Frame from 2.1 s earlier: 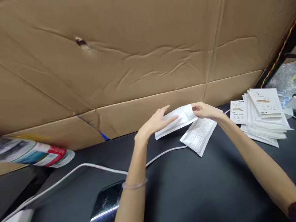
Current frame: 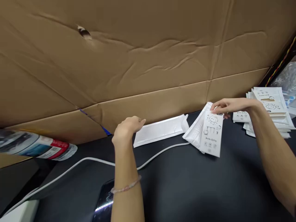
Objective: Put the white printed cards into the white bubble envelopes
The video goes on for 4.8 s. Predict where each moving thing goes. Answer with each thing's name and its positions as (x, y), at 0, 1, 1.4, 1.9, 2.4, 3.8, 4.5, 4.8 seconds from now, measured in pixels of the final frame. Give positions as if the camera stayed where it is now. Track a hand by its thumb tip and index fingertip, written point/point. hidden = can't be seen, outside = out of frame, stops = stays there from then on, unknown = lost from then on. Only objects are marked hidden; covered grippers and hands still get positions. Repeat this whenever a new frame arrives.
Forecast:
white bubble envelope: (161, 131) (161, 131) (161, 131) (161, 131) (161, 131) (165, 133) (167, 143) (168, 141)
white bubble envelope: (197, 130) (182, 103) (172, 102) (149, 109) (189, 154) stops
white printed Hello Kitty card: (212, 133) (218, 149) stops
white printed Hello Kitty card: hidden hidden hidden (204, 92) (203, 106) (204, 80) (197, 93) (194, 103)
right hand: (213, 116)/(213, 116) (201, 108)/(201, 107) (189, 109)/(190, 109) (218, 85)/(214, 88) (213, 95)/(208, 95) (231, 66)/(227, 50) (213, 73)/(206, 67) (199, 83)/(195, 77)

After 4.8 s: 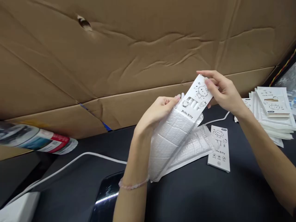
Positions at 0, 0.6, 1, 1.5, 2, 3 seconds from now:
white bubble envelope: (169, 139) (172, 128) (173, 141) (178, 130) (181, 114) (191, 117)
white bubble envelope: (190, 150) (190, 150) (190, 150) (190, 150) (189, 134) (172, 121)
left hand: (185, 96)/(185, 110) (180, 99)/(179, 93) (175, 117)/(175, 94) (182, 99)/(178, 97) (200, 142)/(199, 123) (181, 98)/(179, 97)
right hand: (203, 80)/(198, 73) (179, 106)/(177, 86) (181, 110)/(174, 108) (182, 111)/(182, 113) (194, 108)/(193, 108) (211, 145)/(211, 128)

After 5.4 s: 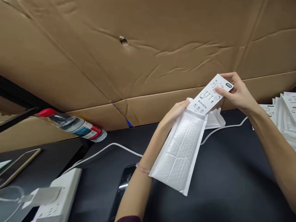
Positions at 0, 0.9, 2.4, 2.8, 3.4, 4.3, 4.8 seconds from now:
white bubble envelope: hidden (184, 143) (196, 141) (194, 138) stops
white printed Hello Kitty card: (211, 96) (196, 110) hidden hidden hidden hidden hidden
black smartphone: (123, 190) (123, 190) (123, 190) (132, 175) (160, 144) stops
white phone charging cable: hidden hidden hidden hidden (159, 188) (164, 197) (159, 198)
right hand: (214, 90)/(217, 80) (190, 112)/(188, 106) (196, 122)/(191, 114) (192, 119)/(190, 111) (170, 132)/(157, 137) (172, 134)/(159, 140) (173, 134)/(160, 141)

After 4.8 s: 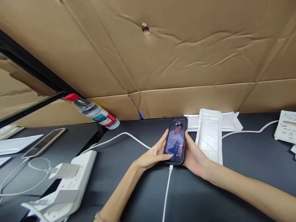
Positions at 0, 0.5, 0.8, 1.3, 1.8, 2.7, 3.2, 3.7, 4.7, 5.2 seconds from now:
white bubble envelope: (210, 136) (210, 136) (210, 136) (210, 136) (210, 136) (210, 136) (210, 136) (210, 136) (209, 142) (216, 142)
black smartphone: (176, 141) (175, 140) (175, 141) (175, 141) (174, 143) (144, 161) (143, 172) (150, 156) (147, 173) (147, 173)
white power strip cord: (148, 147) (148, 147) (148, 147) (148, 147) (148, 147) (148, 147) (166, 135) (170, 132) (179, 135) (179, 135)
white phone charging cable: (167, 193) (167, 193) (167, 195) (167, 196) (168, 198) (133, 217) outside (138, 218) outside outside
left hand: (173, 155)/(170, 129) (175, 150)/(171, 127) (174, 152)/(172, 128) (173, 151)/(171, 128) (165, 131)/(174, 129) (141, 148)/(144, 145) (141, 157)/(143, 154) (149, 143)/(153, 145) (178, 127)/(178, 127) (212, 122)/(207, 122)
right hand: (185, 131)/(171, 137) (183, 131)/(170, 136) (183, 131)/(170, 137) (183, 131)/(169, 136) (183, 132)/(170, 134) (180, 141)/(177, 139) (180, 135)/(184, 136) (184, 131)/(182, 131) (210, 107)/(211, 109) (217, 113)/(215, 114)

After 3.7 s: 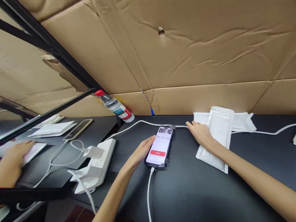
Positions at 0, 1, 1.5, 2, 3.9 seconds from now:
white bubble envelope: (218, 138) (216, 139) (222, 140) (223, 141) (208, 114)
black smartphone: (160, 147) (156, 161) stops
white power strip cord: (178, 126) (186, 129) stops
left hand: (159, 136)/(162, 138) (186, 122)/(186, 123) (220, 121)/(215, 121) (228, 125)/(221, 121) (182, 103)/(182, 95)
right hand: (192, 128)/(190, 128) (218, 106)/(220, 108) (225, 112)/(224, 113) (229, 116)/(231, 114) (266, 117)/(261, 118)

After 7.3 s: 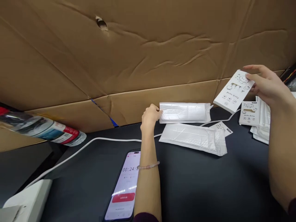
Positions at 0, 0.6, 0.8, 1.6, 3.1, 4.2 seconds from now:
white bubble envelope: (193, 138) (196, 134) (191, 128) (196, 131) (179, 126) (180, 126)
white printed Hello Kitty card: (234, 91) (231, 93) (231, 83) (225, 70) hidden hidden
right hand: (245, 76)/(242, 69) (234, 75)/(232, 75) (243, 67)/(241, 66) (244, 55)/(243, 53) (187, 111)/(186, 113) (188, 109)/(195, 114)

